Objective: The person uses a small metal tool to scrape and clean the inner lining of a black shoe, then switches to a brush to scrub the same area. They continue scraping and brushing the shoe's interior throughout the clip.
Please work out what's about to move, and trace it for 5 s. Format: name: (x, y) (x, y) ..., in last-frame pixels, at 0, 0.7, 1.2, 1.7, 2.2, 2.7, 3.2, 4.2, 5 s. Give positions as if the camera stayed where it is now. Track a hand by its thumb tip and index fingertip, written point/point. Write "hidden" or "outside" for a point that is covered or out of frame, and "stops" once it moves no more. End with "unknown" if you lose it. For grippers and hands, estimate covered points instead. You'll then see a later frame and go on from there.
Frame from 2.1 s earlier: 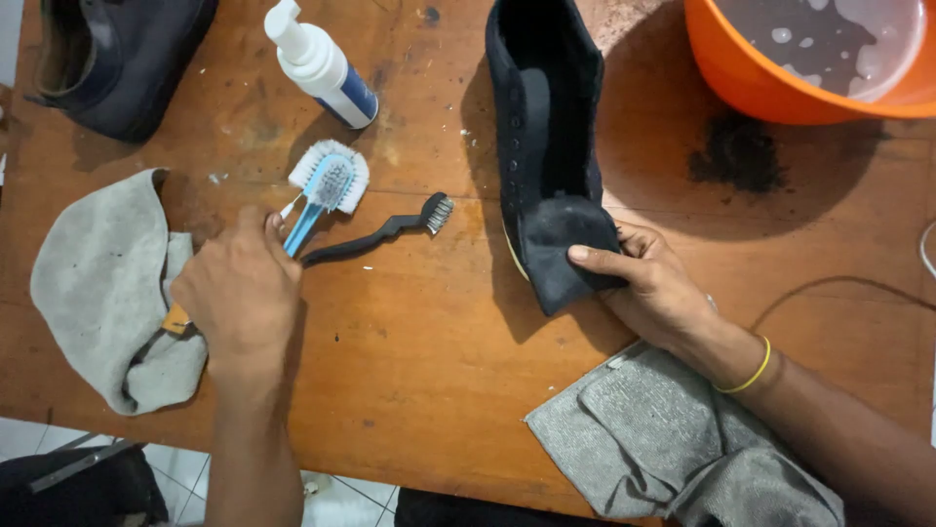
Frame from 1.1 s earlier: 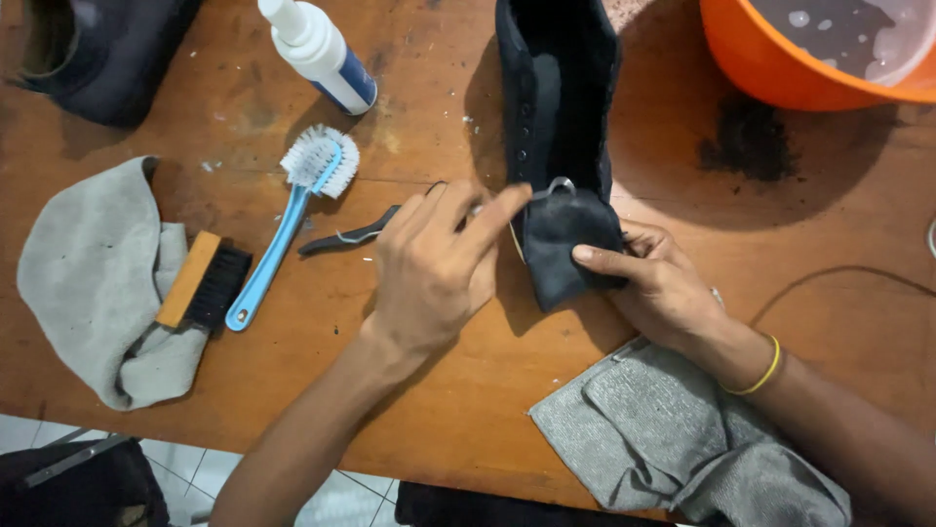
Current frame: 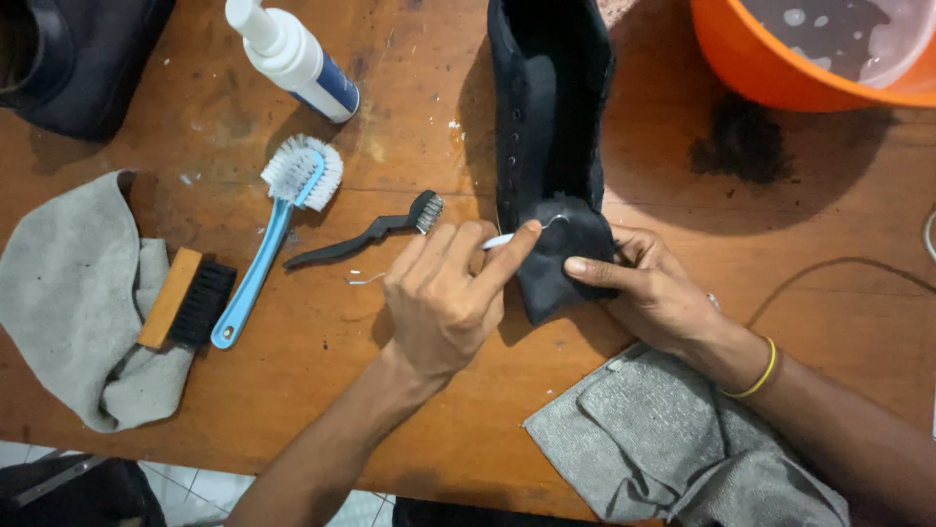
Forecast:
black suede shoe: (550, 157) (548, 147) stops
left hand: (500, 242)/(538, 227) (479, 249)/(525, 223) (476, 239)/(528, 218) (488, 239)/(543, 219) (500, 264)/(545, 244) (510, 264)/(545, 261) (509, 261)/(544, 261) (507, 247)/(538, 243) (517, 266)/(553, 265)
right hand: (558, 267)/(552, 257) (558, 267)/(555, 257) (558, 263)/(555, 253) (560, 261)/(561, 253) (562, 295)/(565, 275) (580, 292)/(560, 253) stops

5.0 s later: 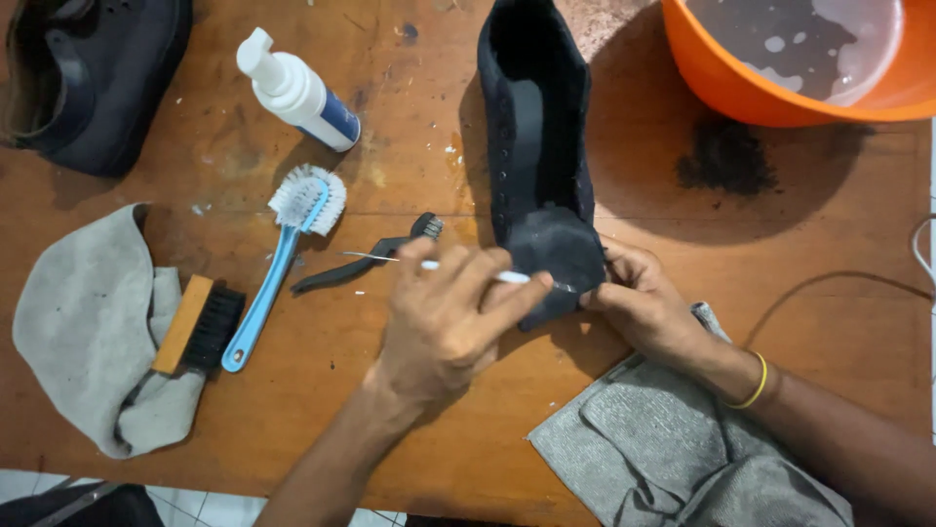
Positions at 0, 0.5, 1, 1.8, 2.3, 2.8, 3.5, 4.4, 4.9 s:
white-handled metal pick: (464, 269) (447, 264) (442, 252) (465, 270) (467, 268) (443, 255) (431, 255) (333, 289) (241, 282)
left hand: (514, 282)/(549, 281) (497, 278)/(525, 275) (490, 261)/(525, 254) (519, 283)/(547, 282) (522, 281)/(551, 271) (497, 265)/(525, 259) (503, 258)/(521, 257) (378, 278)/(371, 250) (294, 251)/(270, 272)
right hand: (577, 305)/(556, 267) (579, 302)/(560, 271) (582, 308)/(566, 281) (578, 304)/(555, 263) (576, 305)/(553, 267) (575, 301)/(555, 257) (577, 298)/(558, 258) (558, 295)/(550, 256) (563, 300)/(554, 254)

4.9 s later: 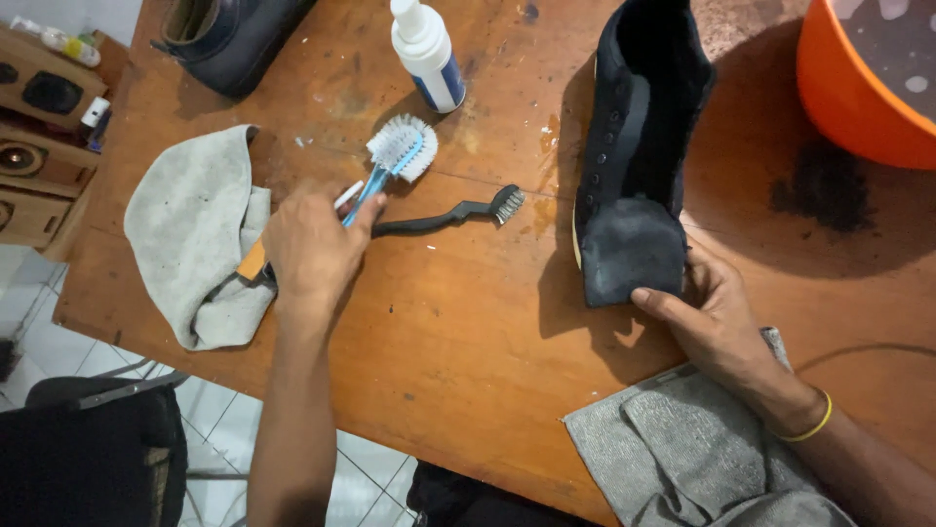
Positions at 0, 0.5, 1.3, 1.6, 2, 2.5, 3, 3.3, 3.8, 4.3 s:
white-handled metal pick: (329, 212) (352, 225) (264, 226) (256, 215) (608, 275) (620, 279) (610, 301) (508, 175) (522, 191) (557, 237)
wooden brush with black bristles: (256, 261) (256, 261) (296, 238) (292, 230) (646, 270) (663, 272) (649, 282) (529, 197) (535, 169) (535, 169)
blue scrub brush with white bristles: (369, 190) (376, 198) (404, 197) stops
left hand: (382, 194)/(353, 210) (394, 198)/(374, 201) (323, 213)/(281, 218) (300, 190)/(264, 193) (689, 286)/(659, 247) (683, 300)/(671, 273) (678, 306)/(658, 287) (572, 208)/(527, 160) (518, 172)/(548, 190) (571, 265)/(586, 262)
right hand: (632, 292)/(631, 247) (633, 291)/(632, 229) (646, 294)/(634, 255) (637, 298)/(629, 255) (666, 289)/(631, 252) (662, 306)/(638, 274) (648, 310)/(617, 284) (645, 308)/(625, 268) (642, 306)/(631, 262) (640, 301)/(630, 265)

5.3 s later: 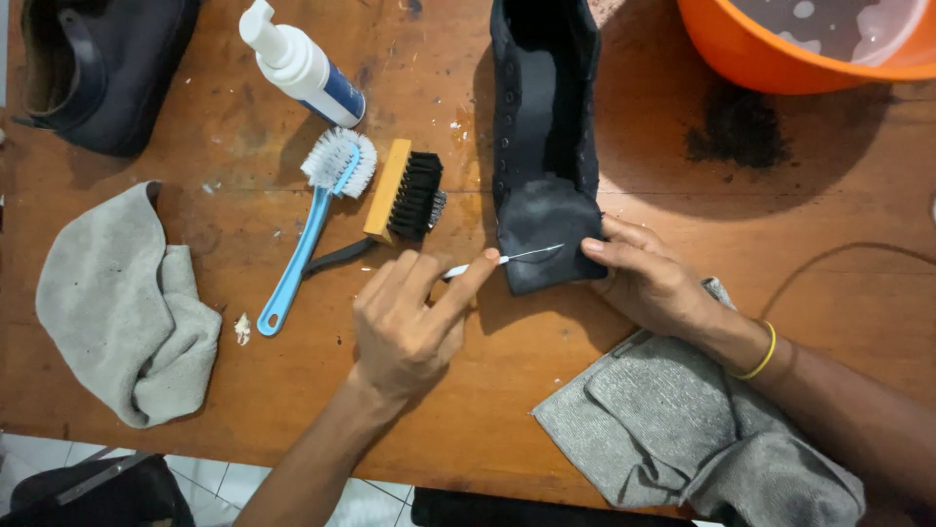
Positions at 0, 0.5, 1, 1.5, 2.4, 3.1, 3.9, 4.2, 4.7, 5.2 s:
white-handled metal pick: (453, 272) (448, 270) (462, 279) (434, 267) (448, 286) (436, 281) (430, 282) (412, 278) (425, 286) (423, 277)
left hand: (461, 282)/(493, 260) (458, 279)/(485, 255) (467, 285)/(501, 268) (443, 269)/(465, 257) (464, 289)/(490, 271) (440, 290)/(470, 274) (441, 285)/(470, 277) (423, 280)/(449, 268) (438, 296)/(460, 287) (432, 281)/(460, 270)

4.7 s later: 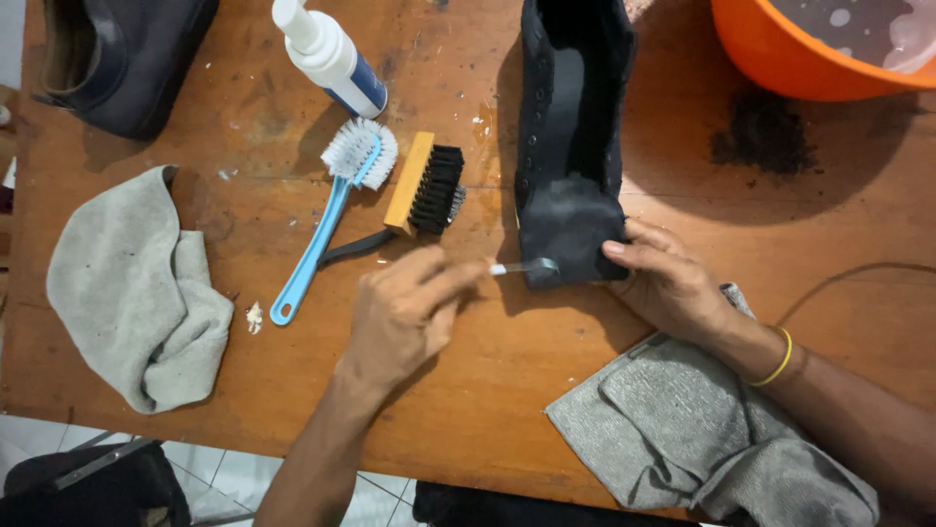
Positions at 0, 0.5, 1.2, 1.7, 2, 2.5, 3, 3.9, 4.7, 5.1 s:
black suede shoe: (573, 139) (574, 140) (575, 134) (574, 131) (574, 131) (574, 125) (553, 264) (572, 218) (575, 127) (579, 120)
white-handled metal pick: (446, 278) (446, 269) (445, 273) (449, 274) (450, 274) (453, 269) (534, 179) outside (472, 195) (491, 222)
left hand: (458, 288)/(481, 280) (455, 272)/(483, 263) (470, 258)/(489, 243) (468, 259)/(488, 248) (465, 261)/(487, 250) (476, 254)/(493, 237) (752, 19)/(790, 37) (656, 2)/outside (521, 189)/(522, 182) (543, 227)/(573, 205)
right hand: (607, 249)/(581, 228) (606, 248)/(577, 226) (606, 245)/(580, 222) (615, 250)/(580, 227) (614, 249)/(578, 223) (593, 263)/(571, 226) (580, 276)/(562, 248) (582, 265)/(576, 242) (603, 261)/(590, 224) (639, 231)/(597, 230)

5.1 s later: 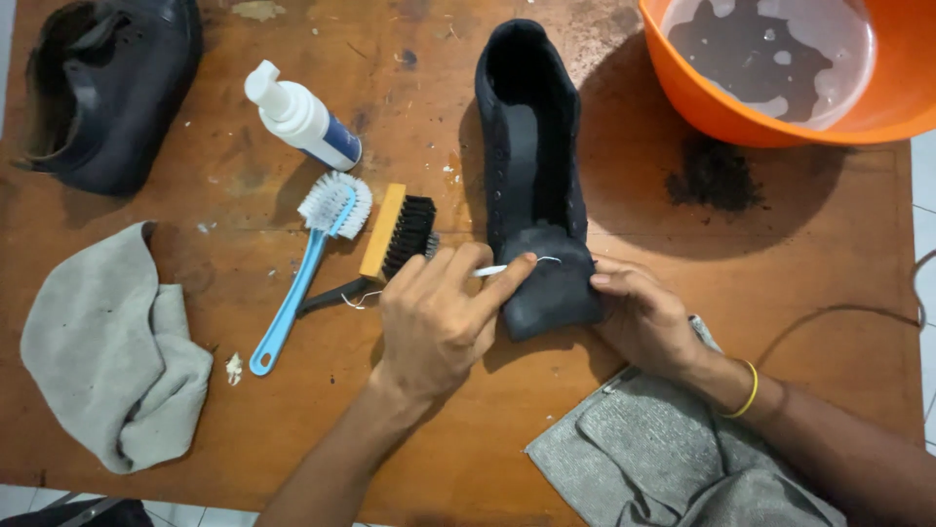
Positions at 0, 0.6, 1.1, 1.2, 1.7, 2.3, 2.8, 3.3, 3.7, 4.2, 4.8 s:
white-handled metal pick: (456, 278) (478, 295) (471, 286) (443, 268) (420, 270) (418, 284) (420, 272) (434, 256) (437, 258) (440, 255) (447, 246)
left hand: (505, 281)/(532, 259) (533, 294)/(557, 288) (521, 294)/(545, 286) (485, 277)/(510, 261) (476, 289)/(488, 281) (457, 303)/(491, 296) (461, 295)/(496, 272) (479, 262)/(503, 237) (477, 254)/(506, 243) (488, 244)/(509, 237) (502, 228)/(515, 226)
right hand: (597, 279)/(558, 279) (595, 284)/(561, 289) (602, 267)/(554, 274) (597, 286)/(576, 290) (567, 298)/(551, 268) (564, 298)/(549, 280) (566, 298)/(556, 293) (565, 303)/(563, 315) stops

